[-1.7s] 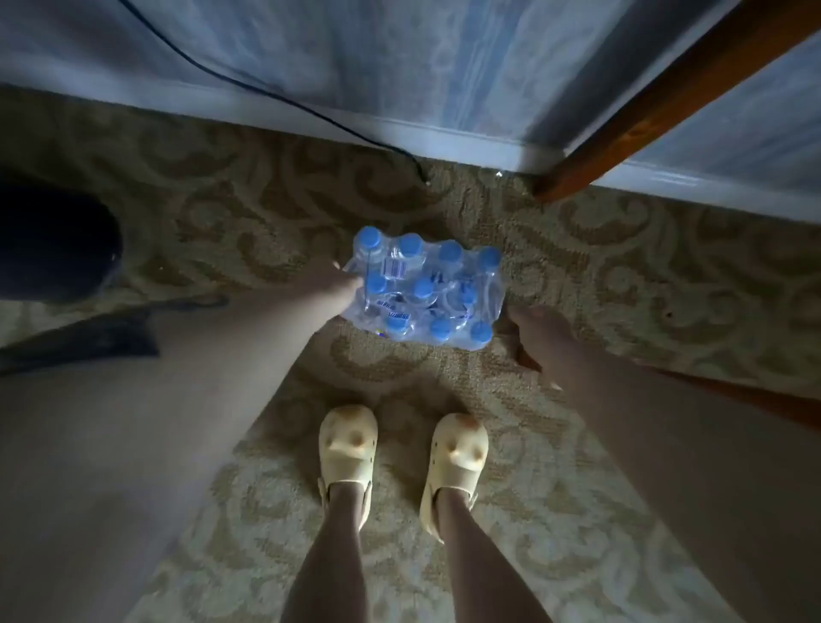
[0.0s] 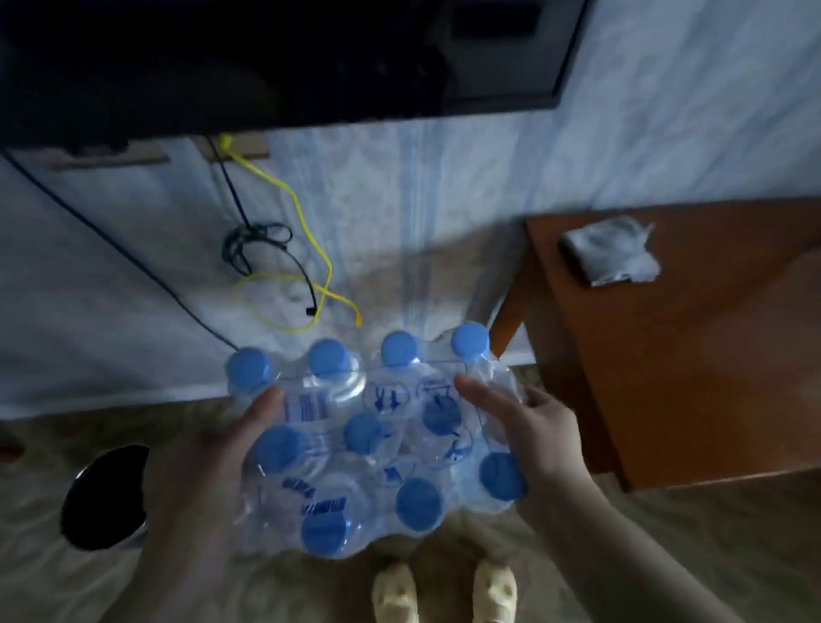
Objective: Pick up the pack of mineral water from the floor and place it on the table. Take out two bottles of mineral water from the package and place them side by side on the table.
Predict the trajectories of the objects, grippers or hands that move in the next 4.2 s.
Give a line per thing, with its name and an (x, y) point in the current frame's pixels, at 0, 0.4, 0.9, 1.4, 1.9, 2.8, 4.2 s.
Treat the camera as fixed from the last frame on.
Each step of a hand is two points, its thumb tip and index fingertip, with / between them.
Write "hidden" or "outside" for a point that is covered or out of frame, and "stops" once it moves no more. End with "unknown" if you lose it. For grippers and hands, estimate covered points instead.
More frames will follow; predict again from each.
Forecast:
shrink-wrapped pack of water bottles: (375, 443) (603, 362) outside outside outside outside outside
right hand: (446, 389)/(466, 398) outside outside outside outside outside outside

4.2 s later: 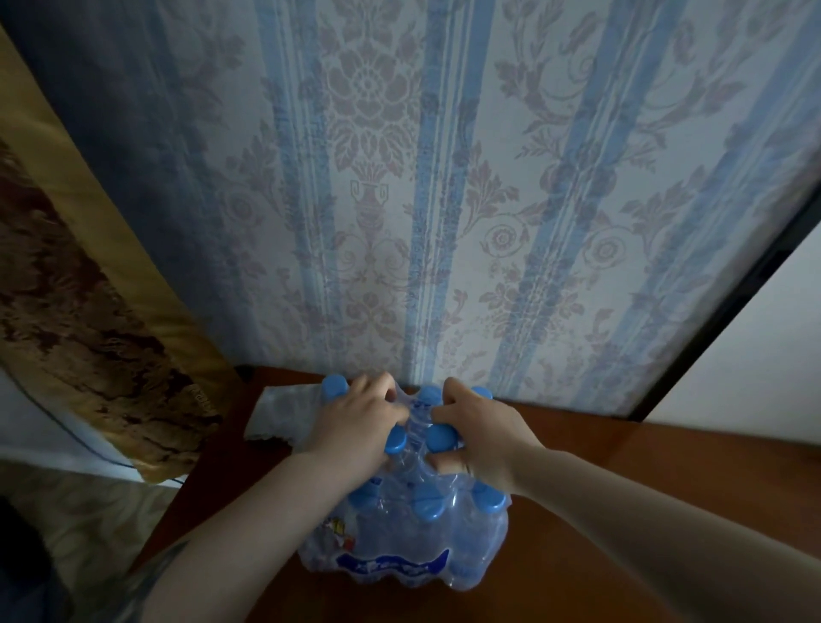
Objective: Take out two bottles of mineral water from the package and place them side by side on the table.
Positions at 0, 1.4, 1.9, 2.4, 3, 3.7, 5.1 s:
shrink-wrapped pack of water bottles: (404, 495) (406, 490) (411, 476) stops
water bottle with blue cap: (439, 456) (650, 417) (585, 506) (635, 475) (732, 474) (643, 389) (647, 386)
water bottle with blue cap: (394, 456) (400, 457) (411, 398) (593, 343) (666, 436) (604, 381) (614, 379)
left hand: (394, 448)/(406, 421) (418, 460)/(396, 421) (414, 320)/(358, 365) (640, 222)/(557, 263) (676, 389)/(639, 397) (618, 355)/(596, 346) (631, 365)/(603, 360)
right hand: (424, 459)/(441, 440) (681, 354)/(712, 392) (600, 463)/(630, 496) (647, 429)/(669, 443) (727, 436)/(722, 413) (645, 363)/(651, 351) (648, 369)/(661, 348)

